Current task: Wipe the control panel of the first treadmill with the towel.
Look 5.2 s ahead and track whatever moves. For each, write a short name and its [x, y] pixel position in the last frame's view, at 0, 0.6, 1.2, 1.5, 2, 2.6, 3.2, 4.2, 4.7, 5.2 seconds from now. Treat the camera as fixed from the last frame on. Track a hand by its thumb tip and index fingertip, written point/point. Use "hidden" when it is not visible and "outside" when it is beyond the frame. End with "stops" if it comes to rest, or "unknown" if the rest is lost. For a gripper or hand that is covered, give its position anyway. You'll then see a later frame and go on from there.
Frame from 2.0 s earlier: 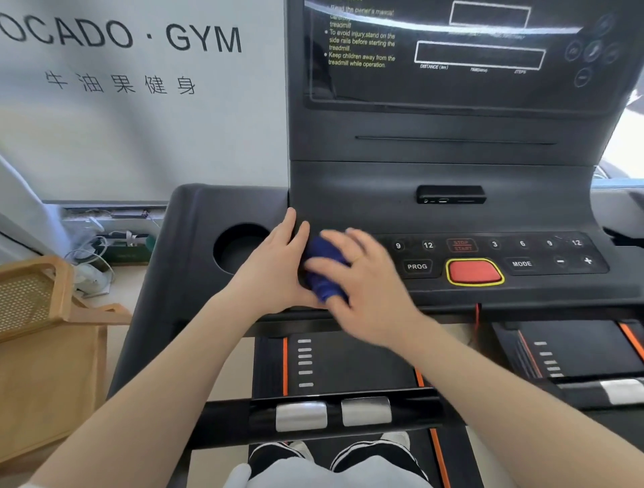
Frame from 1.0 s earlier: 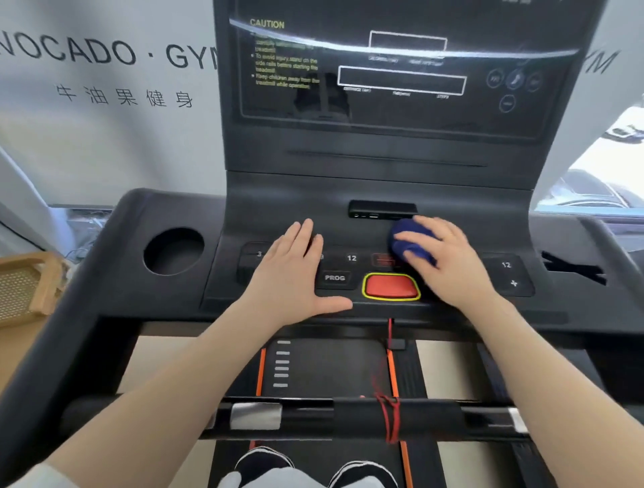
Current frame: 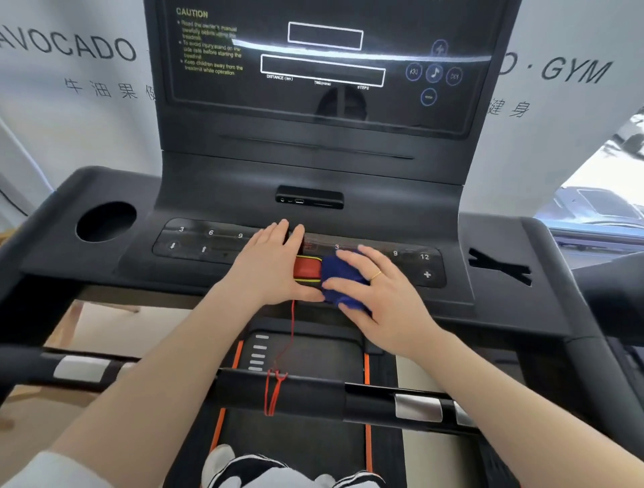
blue towel: [345, 281] [388, 282] [434, 294] [460, 273] [346, 282] [343, 301] [388, 284] [273, 250] [357, 262] [382, 283]
left hand: [328, 293]/[304, 216] [383, 309]/[362, 227] [381, 306]/[359, 227] [363, 317]/[354, 230] [295, 309]/[295, 224] [296, 309]/[296, 224] [333, 307]/[323, 219] [179, 286]/[129, 219] [203, 280]/[173, 228] [238, 303]/[209, 281]
right hand: [342, 299]/[327, 282] [384, 303]/[367, 283] [428, 307]/[418, 288] [445, 278]/[448, 263] [342, 296]/[351, 270] [358, 317]/[347, 297] [373, 296]/[387, 283] [271, 258]/[280, 236] [347, 270]/[370, 249] [373, 306]/[394, 277]

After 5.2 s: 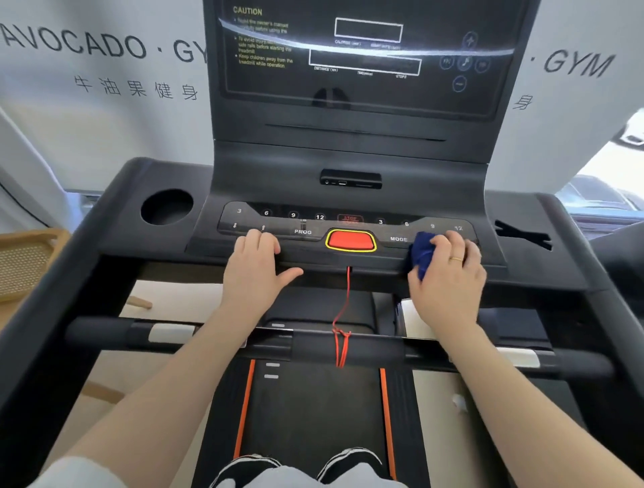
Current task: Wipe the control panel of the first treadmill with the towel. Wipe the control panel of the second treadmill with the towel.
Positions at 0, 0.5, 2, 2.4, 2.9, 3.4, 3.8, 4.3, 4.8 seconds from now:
blue towel: [424, 253] [272, 259] outside hidden hidden hidden hidden outside outside
left hand: [296, 275]/[271, 256] [240, 260]/[210, 215] outside unknown
right hand: [417, 273]/[434, 247] [273, 294]/[258, 254] outside unknown

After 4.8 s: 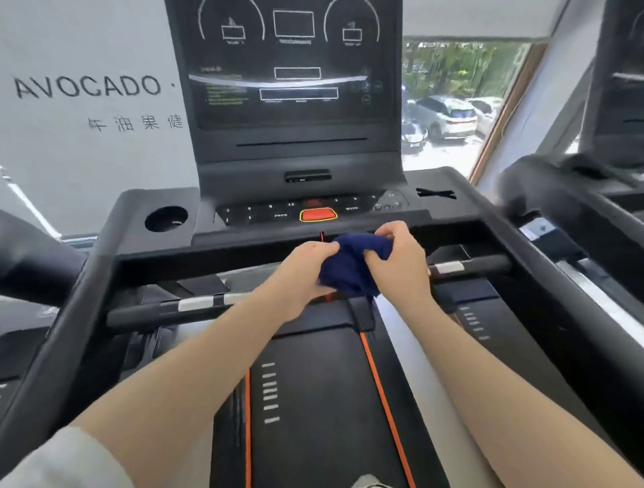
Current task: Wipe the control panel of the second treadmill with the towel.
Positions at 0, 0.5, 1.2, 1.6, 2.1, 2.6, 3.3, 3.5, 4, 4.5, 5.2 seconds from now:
blue towel: [353, 263] [276, 153] [207, 94] [199, 6] outside outside outside [211, 23] outside outside [200, 126]
left hand: [336, 247]/[342, 250] [255, 135]/[274, 143] [164, 59]/[168, 61] [172, 58]/[174, 41] [170, 39]/[176, 33] [177, 44]/[172, 13] [174, 48]/[172, 20] [172, 47]/[176, 16] [185, 40]/[167, 17] [183, 44]/[166, 15] [172, 78]/[180, 64]
right hand: [370, 248]/[376, 237] [265, 185]/[269, 128] [221, 122]/[202, 107] [210, 31]/[193, 9] outside [219, 2]/outside outside [217, 40]/[208, 20] [276, 0]/outside [255, 17]/outside [213, 146]/[191, 124]

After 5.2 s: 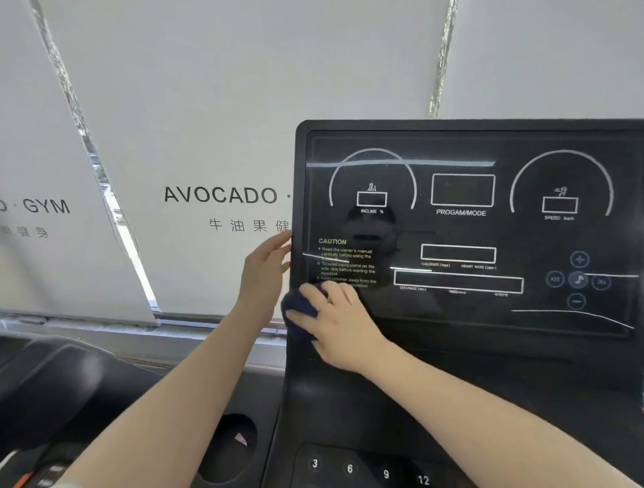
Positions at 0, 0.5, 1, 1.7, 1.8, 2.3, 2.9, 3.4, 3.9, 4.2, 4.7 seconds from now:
blue towel: [302, 307] [323, 250] [403, 206] [405, 298] [408, 306] [445, 263] [440, 213] [460, 180] [500, 174] [618, 134] outside
left hand: [280, 251]/[295, 232] [273, 267]/[291, 231] [312, 274]/[290, 227] [354, 273]/[293, 239] [366, 279]/[305, 242] [420, 282]/[347, 225] [436, 260]/[406, 186] [435, 265]/[403, 191] [440, 259]/[405, 189] [481, 249]/[446, 185] [515, 279]/[465, 214]
right hand: [313, 334]/[291, 306] [325, 277]/[314, 242] [398, 226]/[394, 197] [413, 319]/[395, 288] [422, 324]/[398, 298] [461, 281]/[436, 256] [444, 236]/[431, 205] [462, 204]/[453, 176] [495, 204]/[495, 169] [602, 144]/[621, 113] outside

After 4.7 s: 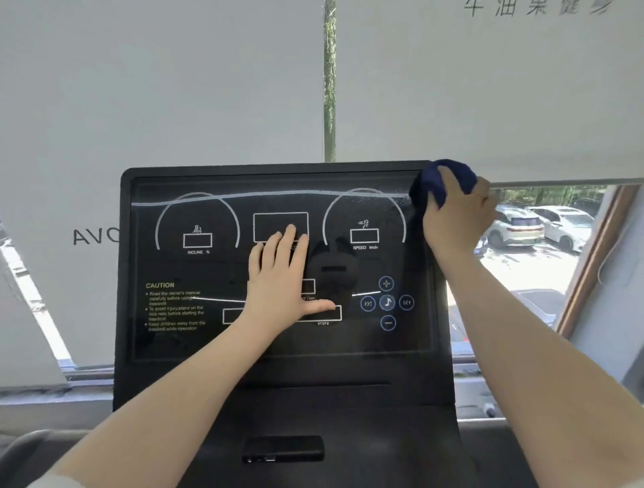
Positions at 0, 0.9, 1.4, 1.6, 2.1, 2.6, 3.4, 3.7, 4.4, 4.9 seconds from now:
blue towel: [444, 181] [332, 281] [302, 308] [325, 249] [319, 267] [320, 315] [367, 311] [382, 284] [420, 256] [421, 293]
left hand: [334, 307]/[297, 249] [320, 300]/[300, 231] [272, 348]/[244, 279] [273, 349]/[244, 280] [277, 340]/[248, 267] [272, 331]/[250, 271] [277, 386]/[277, 321] [328, 362]/[317, 294] [351, 361]/[310, 300] [349, 357]/[310, 295]
right hand: [441, 191]/[450, 163] [339, 302]/[321, 271] [311, 330]/[294, 299] [324, 271]/[319, 241] [316, 288]/[313, 257] [328, 342]/[314, 302] [375, 338]/[359, 303] [396, 304]/[375, 278] [421, 279]/[410, 247] [426, 313]/[411, 283]

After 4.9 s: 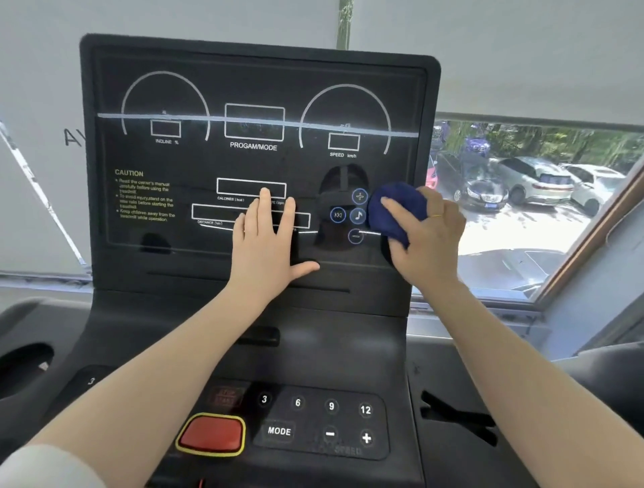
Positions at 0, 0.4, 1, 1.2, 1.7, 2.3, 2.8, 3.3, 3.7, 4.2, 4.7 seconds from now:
blue towel: [395, 210] [376, 272] [336, 273] [259, 269] [205, 257] [178, 210] [150, 185] [137, 143] [155, 86] [133, 58] [147, 45]
left hand: [314, 266]/[282, 201] [316, 263]/[286, 198] [223, 245]/[226, 209] [167, 240]/[169, 204] [100, 235]/[107, 205] [98, 233]/[108, 203] [99, 232]/[107, 203] [83, 178]/[90, 159] [96, 139]/[92, 105] [102, 134]/[99, 110] [100, 135]/[101, 110]
right hand: [396, 231]/[387, 200] [380, 289]/[370, 255] [334, 288]/[329, 270] [258, 287]/[255, 265] [196, 267]/[200, 254] [168, 226]/[179, 198] [153, 218]/[145, 175] [131, 161]/[139, 127] [159, 112]/[150, 73] [128, 70]/[127, 38] [147, 55]/[140, 13]

